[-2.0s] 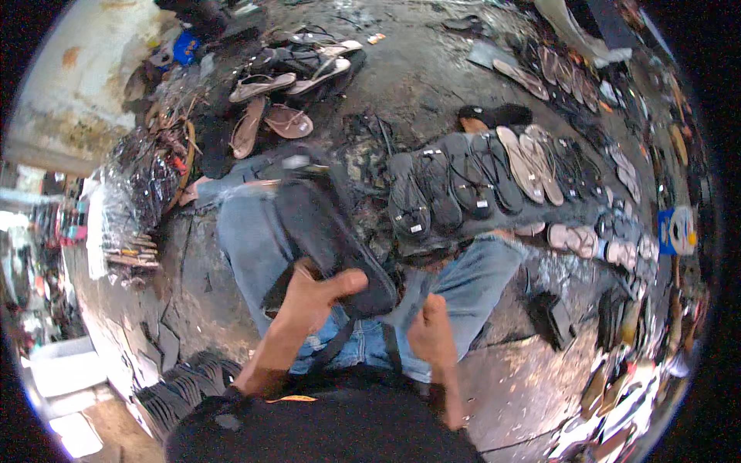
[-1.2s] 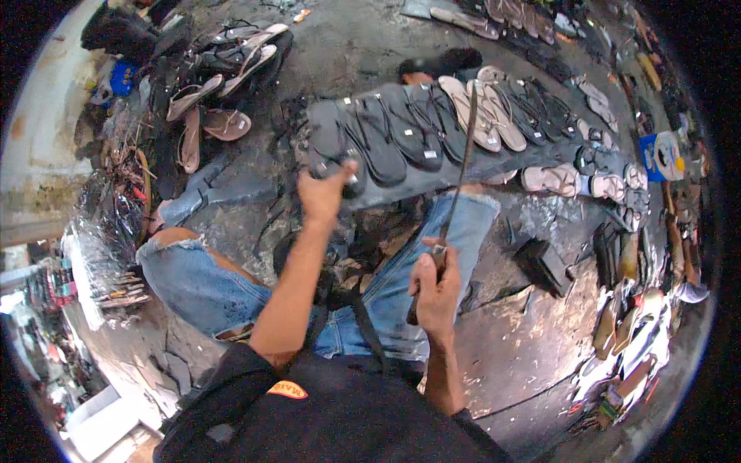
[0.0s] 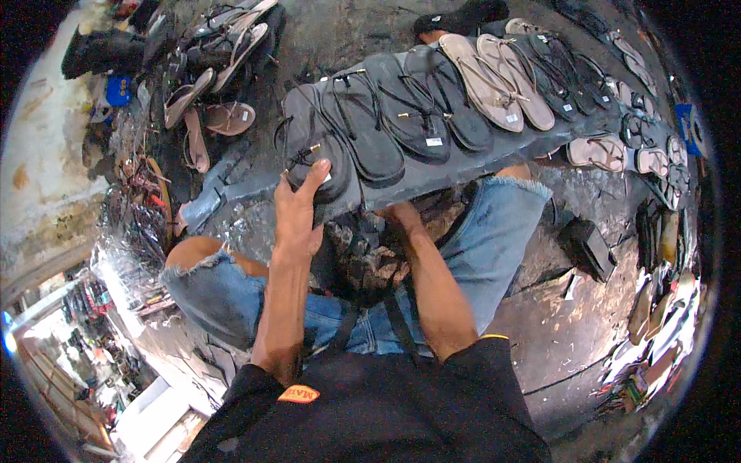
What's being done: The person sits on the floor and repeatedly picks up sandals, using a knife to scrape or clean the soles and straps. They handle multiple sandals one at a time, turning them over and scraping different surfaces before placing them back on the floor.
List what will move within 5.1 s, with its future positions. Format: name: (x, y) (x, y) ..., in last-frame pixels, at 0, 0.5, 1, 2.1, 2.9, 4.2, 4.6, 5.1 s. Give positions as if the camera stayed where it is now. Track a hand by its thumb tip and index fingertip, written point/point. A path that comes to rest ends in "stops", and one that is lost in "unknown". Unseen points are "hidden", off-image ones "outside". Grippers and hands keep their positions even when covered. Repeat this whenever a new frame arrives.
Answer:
long knife: (339, 168) (310, 134) (348, 250) (278, 242) (388, 273) (336, 117) (303, 190) (366, 306)
black thong sandal with gold strap tips: (313, 141) (267, 215) (233, 410) (299, 382) (201, 324) (274, 298) (285, 367) (313, 391)
black thong sandal with white sticker: (365, 127) (374, 158) stops
black thong sandal with gold strap tips: (409, 110) (411, 131) stops
rubber sheet with attached sandals: (469, 106) (500, 113) stops
left hand: (327, 162)/(315, 155) (291, 292)/(275, 264) (220, 273)/(246, 252) (293, 290)/(296, 254) (245, 253)/(261, 227) (333, 348)/(314, 288) (231, 270)/(250, 251) (282, 312)/(295, 293)
right hand: (368, 204)/(371, 195) (299, 141)/(299, 156) (342, 276)/(341, 242) (316, 255)/(337, 239) (416, 341)/(423, 322) (325, 131)/(330, 147) (333, 290)/(328, 267) (415, 347)/(427, 338)

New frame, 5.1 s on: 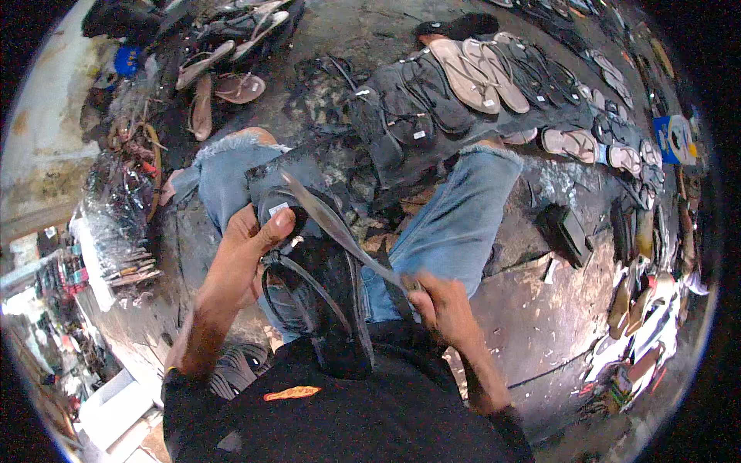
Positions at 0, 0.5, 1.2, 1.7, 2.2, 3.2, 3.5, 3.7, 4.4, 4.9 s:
long knife: (359, 249) (287, 173) (383, 176) (335, 200) (362, 181) (405, 174) (381, 177) (369, 166) (348, 116) (331, 80)
black thong sandal with gold strap tips: (318, 278) (327, 279) (280, 145) (289, 205) (289, 206) (161, 105) stops
black thong sandal with white sticker: (374, 130) (374, 130) (374, 130) (374, 130) (374, 130) (316, 81) (326, 79) (326, 84) (325, 96) (286, 121)
black thong sandal with gold strap tips: (403, 112) (403, 112) (403, 112) (403, 112) (403, 112) (361, 76) (371, 78) (370, 81) (374, 92) (373, 122)
rubber sheet with attached sandals: (478, 90) (478, 90) (478, 90) (478, 90) (478, 90) (459, 80) (458, 84) (456, 84) (464, 93) (464, 93)
left hand: (289, 211)/(300, 207) (318, 197)/(322, 193) (283, 154)/(294, 134) (309, 234)/(301, 225) (276, 242)/(291, 227) (324, 87)/(314, 112) (327, 91)/(319, 109) (329, 98)/(324, 110) (330, 107)/(338, 119) (303, 169)/(289, 157)
right hand: (407, 291)/(417, 287) (341, 180)/(343, 165) (406, 246)/(406, 251) (403, 254)/(406, 239) (363, 195)/(371, 196) (405, 232)/(403, 233) (376, 192)/(384, 207) (370, 180)/(380, 200) (358, 158)/(363, 153) (313, 113)/(305, 135)

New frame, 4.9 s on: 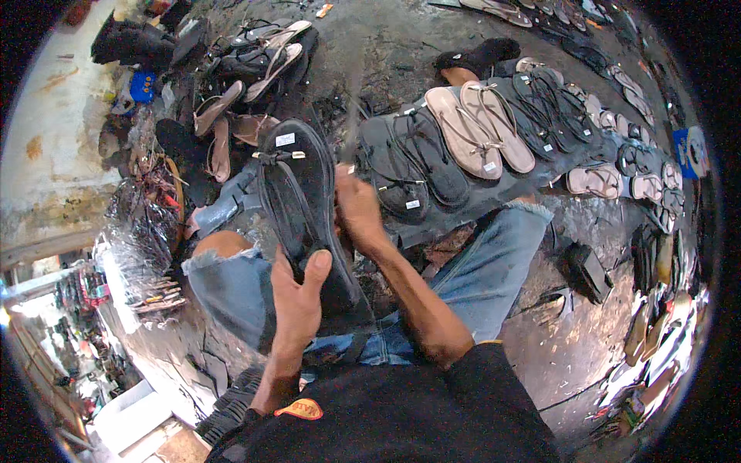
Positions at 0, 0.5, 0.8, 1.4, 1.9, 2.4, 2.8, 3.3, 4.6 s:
long knife: (351, 133) (401, 195) (397, 348) (332, 256) (327, 149) (423, 276) (398, 235) (338, 245) (395, 309)
black thong sandal with white sticker: (304, 220) (297, 361) (324, 379) (315, 352) (300, 296) (297, 250) (306, 257) (299, 278) (328, 360)
left hand: (326, 249)/(312, 228) (259, 257)/(277, 251) (280, 280)/(305, 284) (321, 296)/(329, 276) (260, 271)/(253, 229) (310, 237)/(328, 218) (368, 273)/(364, 246) (349, 304)/(340, 279) (294, 279)/(330, 279)
right hand: (334, 172)/(326, 192) (423, 294)/(409, 277) (429, 387)/(433, 383) (394, 302)/(409, 288) (366, 185)/(375, 216) (444, 340)/(441, 331) (442, 301)/(450, 299) (370, 301)/(380, 280) (426, 353)/(429, 343)

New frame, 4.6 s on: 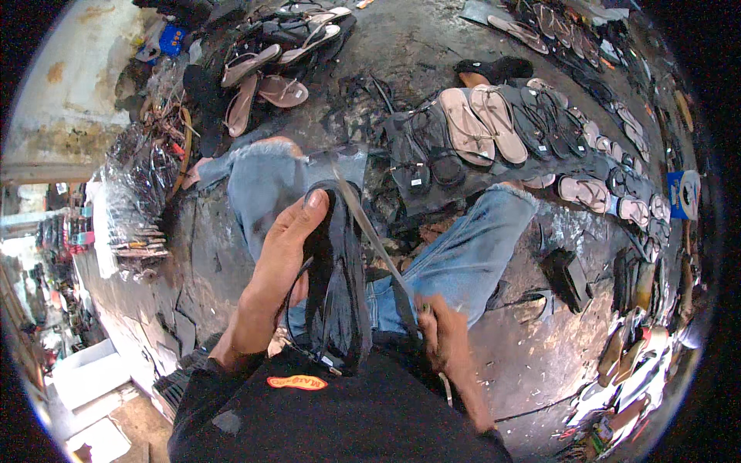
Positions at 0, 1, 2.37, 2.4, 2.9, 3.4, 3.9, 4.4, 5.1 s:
long knife: (391, 266) (438, 129) (524, 242) (522, 248) (400, 207) (404, 172) (408, 126) (412, 68) (394, 265)
black thong sandal with white sticker: (336, 278) (332, 173) (240, 45) (240, 45) hidden hidden hidden hidden hidden
black thong sandal with gold strap tips: (406, 155) hidden (395, 143) (403, 144) (374, 101) (382, 108) (373, 128) (347, 150) (333, 277)
rubber sheet with attached sandals: (494, 133) (494, 133) (493, 135) (500, 139) (483, 122) (483, 123) (489, 130) stops
left hand: (316, 194)/(346, 207) (365, 178)/(374, 164) (422, 167)/(406, 167) (426, 164)/(408, 165) (383, 115)/(372, 118) (388, 125)/(377, 121) (379, 146)/(366, 145) (350, 243)/(322, 198) (329, 193)/(341, 196)
right hand: (417, 313)/(420, 306) (438, 204)/(428, 222) (519, 267)/(504, 267) (506, 264)/(494, 265) (399, 235)/(404, 239) (392, 189)/(400, 185) (372, 142)/(374, 143) (362, 110)/(364, 114) (412, 306)/(425, 302)

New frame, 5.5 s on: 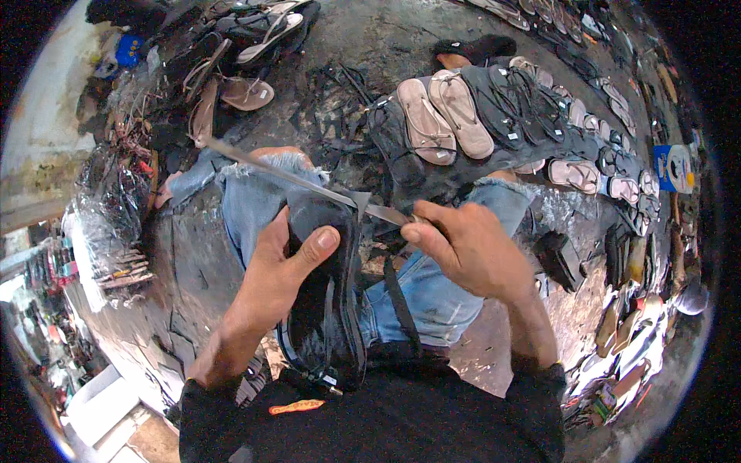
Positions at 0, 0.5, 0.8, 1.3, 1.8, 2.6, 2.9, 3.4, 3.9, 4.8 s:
long knife: (336, 197) (526, 121) (404, 253) (360, 225) (347, 228) (393, 138) (382, 298) (323, 223) (295, 218) (369, 235)
black thong sandal with gold strap tips: (324, 289) (208, 80) (295, 171) (305, 207) (299, 204) (327, 259) (323, 315) (328, 297) (333, 307) (317, 231)
left hand: (336, 226)/(332, 206) (253, 163)/(259, 144) (315, 177)/(331, 163) (349, 251)/(339, 215) (297, 228)/(306, 222) (291, 200)/(299, 184) (283, 244)/(301, 232) (327, 253)/(331, 240) (335, 261)/(335, 240) (323, 255)/(326, 240)
right hand: (404, 234)/(420, 229) (518, 167)/(495, 167) (427, 313)/(424, 308) (420, 273)/(429, 272) (382, 290)/(387, 290) (374, 219)/(368, 207) (421, 358)/(420, 350) (383, 262)/(394, 257) (368, 241)/(377, 236) (425, 301)/(433, 291)

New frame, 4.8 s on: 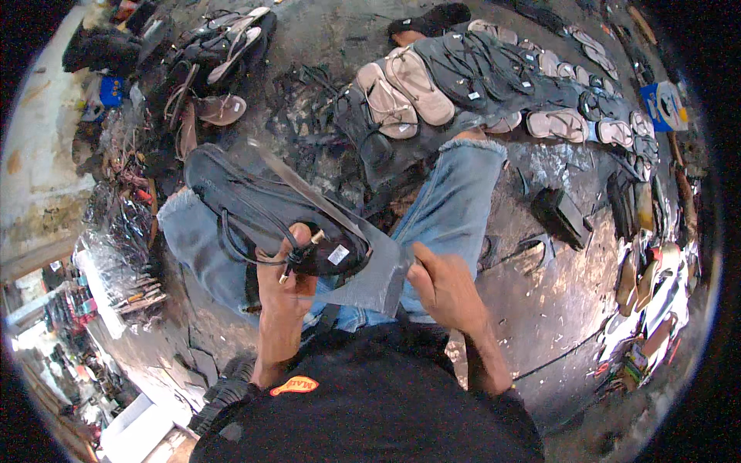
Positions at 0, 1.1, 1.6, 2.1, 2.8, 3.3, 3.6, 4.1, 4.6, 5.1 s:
long knife: (336, 214) hidden (561, 239) (553, 213) (526, 191) (522, 189) (519, 189) (521, 190) (520, 185) (562, 181)
black thong sandal with gold strap tips: (281, 216) (259, 216) hidden hidden hidden hidden hidden hidden hidden hidden
left hand: (290, 237)/(292, 224) (241, 226)/(240, 204) (372, 132)/(363, 121) (366, 139)/(358, 124) (364, 121)/(359, 123) (374, 129)/(369, 125) (370, 138)/(363, 122) (347, 126)/(340, 117) (379, 94)/(372, 86) (261, 96)/(251, 105)
right hand: (402, 270)/(412, 260) (360, 172)/(360, 173) (555, 248)/(549, 248) (537, 225)/(531, 227) (512, 207)/(507, 213) (508, 205)/(502, 210) (507, 204)/(501, 210) (506, 206)/(502, 209) (504, 204)/(501, 205) (554, 179)/(551, 179)

